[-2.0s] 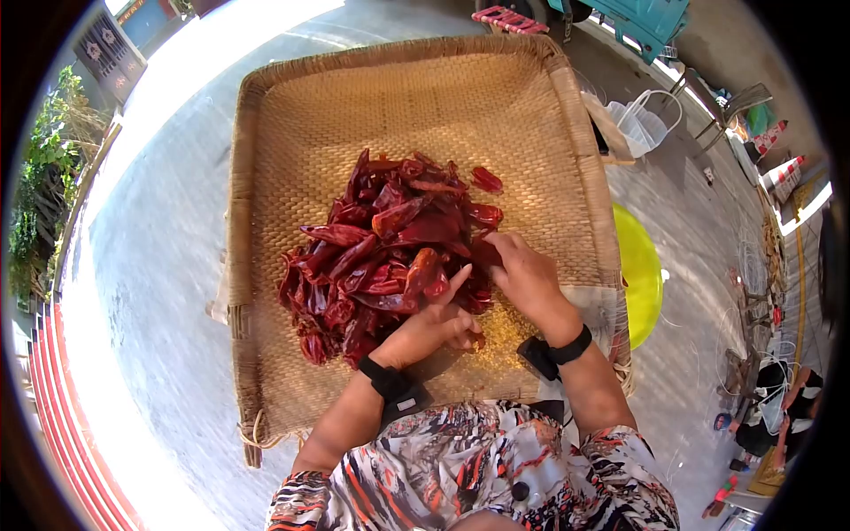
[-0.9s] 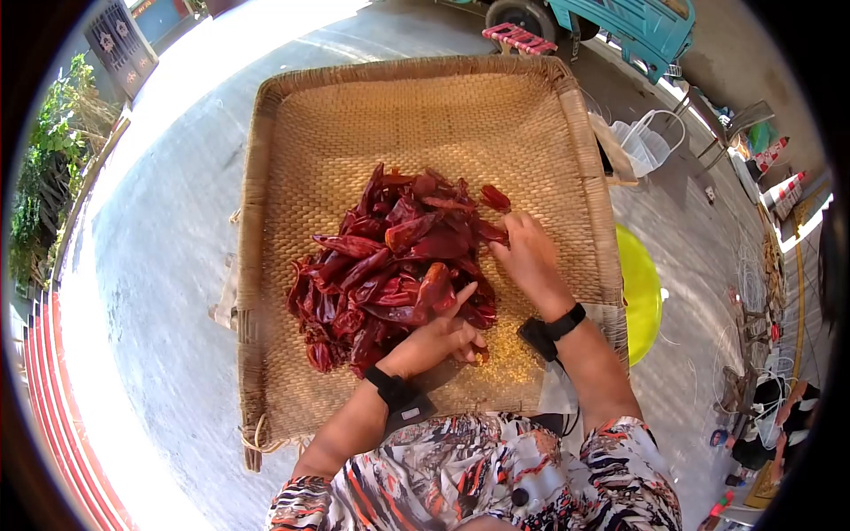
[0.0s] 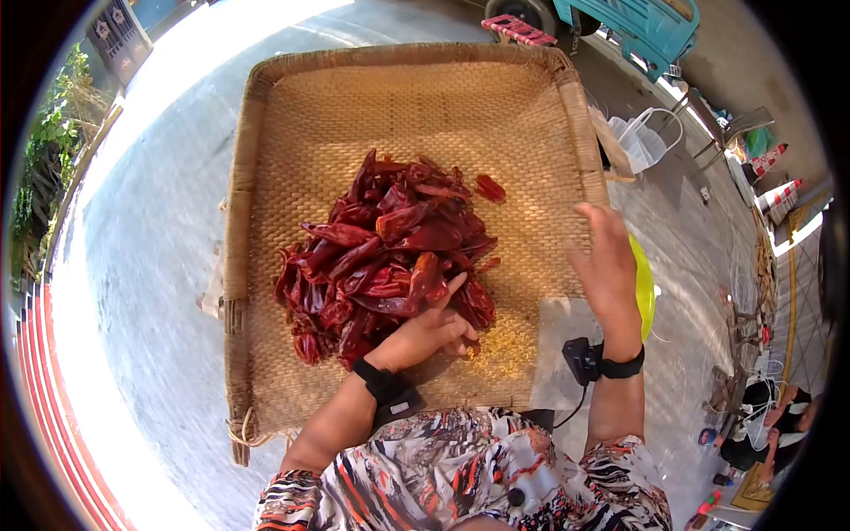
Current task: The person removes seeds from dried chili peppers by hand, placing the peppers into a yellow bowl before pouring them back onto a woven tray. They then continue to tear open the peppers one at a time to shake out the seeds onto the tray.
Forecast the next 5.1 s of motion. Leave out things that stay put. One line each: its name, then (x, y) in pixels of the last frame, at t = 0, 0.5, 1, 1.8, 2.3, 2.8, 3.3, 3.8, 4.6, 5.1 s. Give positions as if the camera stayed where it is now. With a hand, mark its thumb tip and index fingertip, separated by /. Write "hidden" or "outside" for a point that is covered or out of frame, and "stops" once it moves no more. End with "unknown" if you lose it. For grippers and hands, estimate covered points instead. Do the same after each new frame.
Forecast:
wrinkled red dried chili pepper: hidden hidden (477, 234) (475, 315) (615, 274) hidden hidden hidden hidden hidden
curled red dried chili pepper: hidden hidden hidden hidden hidden (482, 291) (624, 268) hidden hidden hidden
broad red dried chili pepper: hidden hidden hidden hidden hidden hidden hidden (482, 346) (467, 334) (619, 306)
left hand: (468, 324)/(460, 282) (463, 324)/(459, 283) (462, 322)/(459, 282) (460, 318)/(471, 320) (479, 358)/(487, 337) (406, 261)/(415, 235) (412, 248)/(410, 238) (446, 331)/(447, 319) (443, 328)/(446, 315) (434, 307)/(438, 280)
right hand: (577, 246)/(585, 210) (491, 230)/(482, 206) (475, 244)/(469, 212) (488, 324)/(481, 303) (625, 289)/(636, 273) (492, 301)/(495, 283) (615, 292)/(627, 275) (513, 336)/(505, 331) (481, 344)/(475, 324) (600, 315)/(584, 303)

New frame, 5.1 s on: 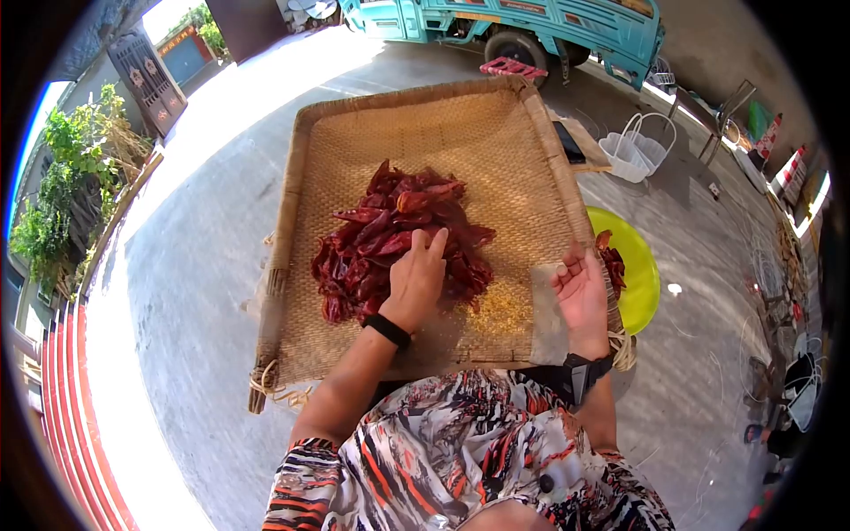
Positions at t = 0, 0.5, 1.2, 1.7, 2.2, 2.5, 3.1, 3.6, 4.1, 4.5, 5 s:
long dark red dried chili pepper: hidden hidden hidden hidden hidden hidden (444, 277) (572, 231) hidden hidden hidden
left hand: (441, 264)/(441, 238) (458, 269)/(456, 268) (402, 261)/(403, 246) (486, 315)/(489, 310) (445, 298)/(445, 282) (454, 298)/(455, 276) (441, 292)/(437, 271) (407, 283)/(410, 265) (458, 279)/(457, 274) (463, 278)/(461, 279) (375, 287)/(364, 269)
right hand: (587, 252)/(571, 247) (490, 281)/(487, 266) (580, 251)/(568, 243) (499, 275)/(488, 282) (565, 255)/(551, 252) (486, 291)/(479, 291) (500, 278)/(491, 274) (586, 251)/(571, 244) (468, 298)/(468, 280) (466, 300)/(462, 295) (594, 250)/(574, 242)

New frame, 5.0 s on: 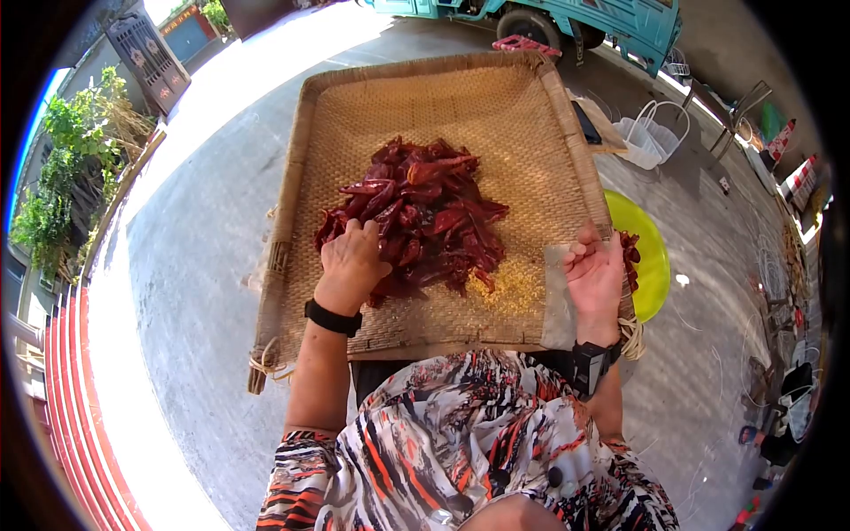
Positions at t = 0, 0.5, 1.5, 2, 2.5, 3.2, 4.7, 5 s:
slender red dried chili pepper: hidden (384, 222) (628, 229) hidden hidden hidden hidden hidden
left hand: (383, 262)/(372, 242) (383, 258)/(384, 250) (392, 244)/(388, 231) (473, 294)/(481, 282) (399, 228)/(405, 210) (466, 279)/(478, 262) (444, 252)/(449, 220) (432, 231)/(433, 220)
right hand: (612, 233)/(592, 223) (520, 255)/(509, 249) (607, 233)/(589, 225) (499, 269)/(490, 263) (609, 239)/(592, 230) (489, 283)/(483, 268) (599, 239)/(586, 233) (539, 248)/(533, 242)

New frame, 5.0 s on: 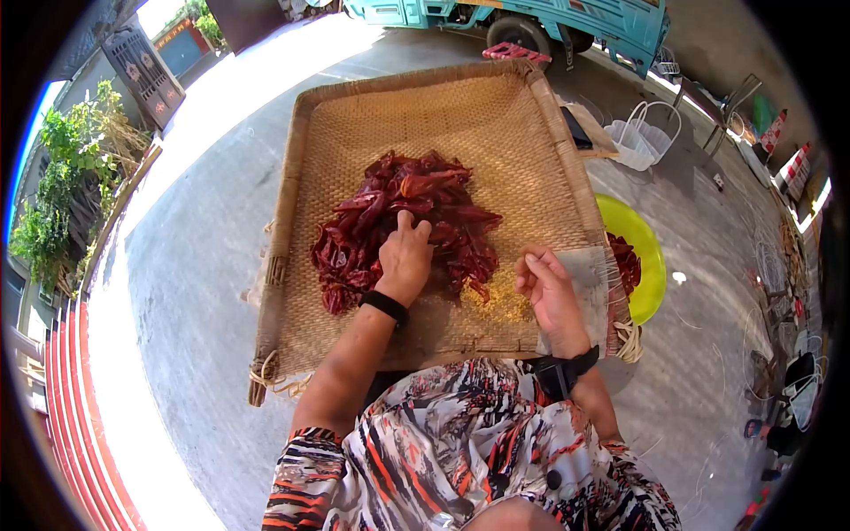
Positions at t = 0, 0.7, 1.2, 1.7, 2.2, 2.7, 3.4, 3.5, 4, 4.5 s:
left hand: (426, 243)/(426, 232) (474, 270)/(470, 257) (441, 272)/(441, 256) (455, 281)/(453, 268) (438, 281)/(437, 268) (440, 268)/(435, 256) (430, 283)/(429, 274) (434, 277)/(433, 268) (444, 280)/(444, 263) (439, 286)/(445, 266)
right hand: (532, 256)/(525, 250) (505, 268)/(495, 266) (535, 258)/(527, 252) (492, 273)/(486, 272) (518, 267)/(516, 264) (486, 292)/(493, 286) (576, 242)/(566, 237) (534, 254)/(526, 250) (511, 262)/(508, 261) (550, 250)/(540, 244)

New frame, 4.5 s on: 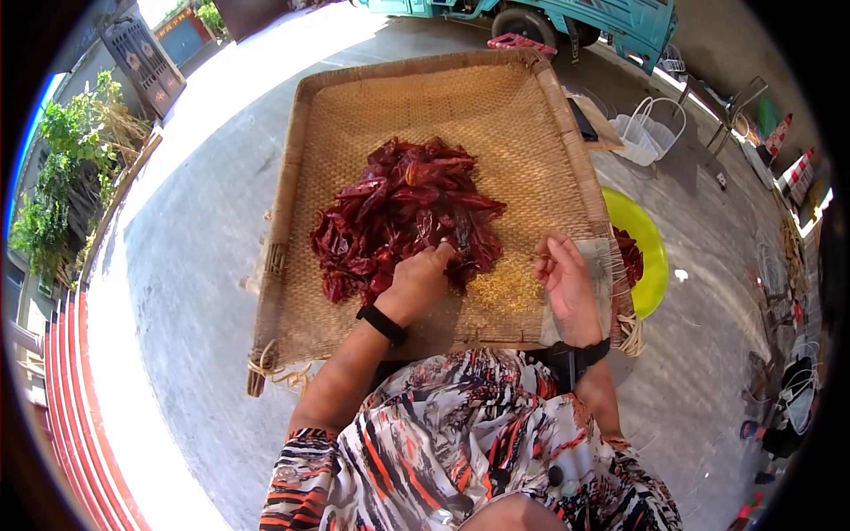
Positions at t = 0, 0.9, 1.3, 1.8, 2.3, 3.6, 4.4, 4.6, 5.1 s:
small red dried chili pepper: hidden hidden (469, 276) (478, 276) (545, 231) hidden hidden hidden hidden
long red dried chili pepper: hidden hidden hidden hidden hidden (490, 247) (472, 261) (470, 261) (557, 214)
left hand: (442, 275)/(448, 255) (462, 272)/(458, 260) (460, 283)/(458, 276) (470, 282)/(470, 272) (453, 290)/(450, 275) (445, 269)/(446, 266) (463, 259)/(472, 257) (460, 258)/(468, 255) (447, 259)/(453, 251)
right hand: (556, 241)/(545, 234) (603, 226)/(590, 220) (496, 269)/(493, 261) (484, 278)/(484, 267) (546, 235)/(538, 231) (494, 252)/(499, 241) (487, 252)/(477, 262) (484, 254)/(476, 256) (564, 224)/(555, 222)

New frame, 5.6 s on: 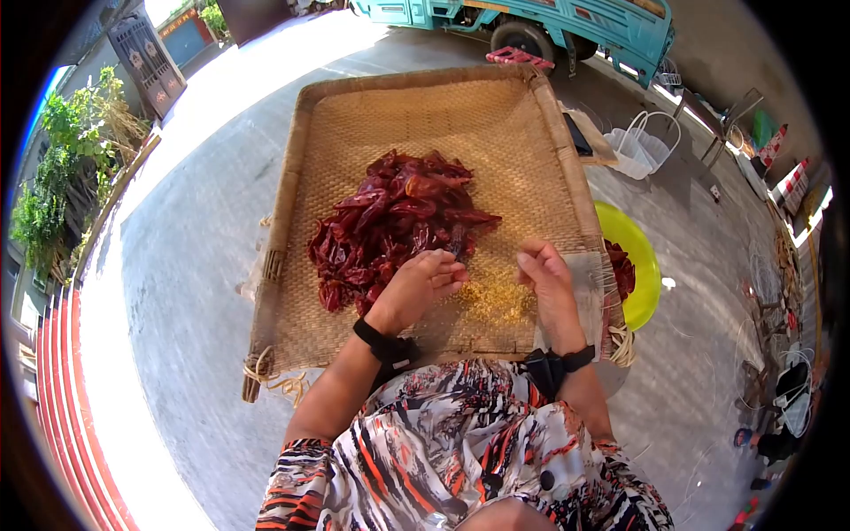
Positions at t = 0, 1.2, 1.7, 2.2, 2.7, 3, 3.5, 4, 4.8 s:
left hand: (436, 253)/(453, 258) (457, 283)/(461, 261) (473, 274)/(472, 274) (481, 304)/(486, 297) (463, 287)/(467, 280) (468, 292)/(474, 280) (371, 258)/(366, 242) (367, 255)/(366, 243) (462, 296)/(465, 284)
right hand: (522, 254)/(518, 247) (523, 283)/(531, 272) (583, 244)/(591, 234) (496, 267)/(487, 267) (491, 283)/(489, 279) (506, 270)/(507, 269) (614, 243)/(601, 234) (544, 253)/(535, 248) (490, 276)/(481, 275)

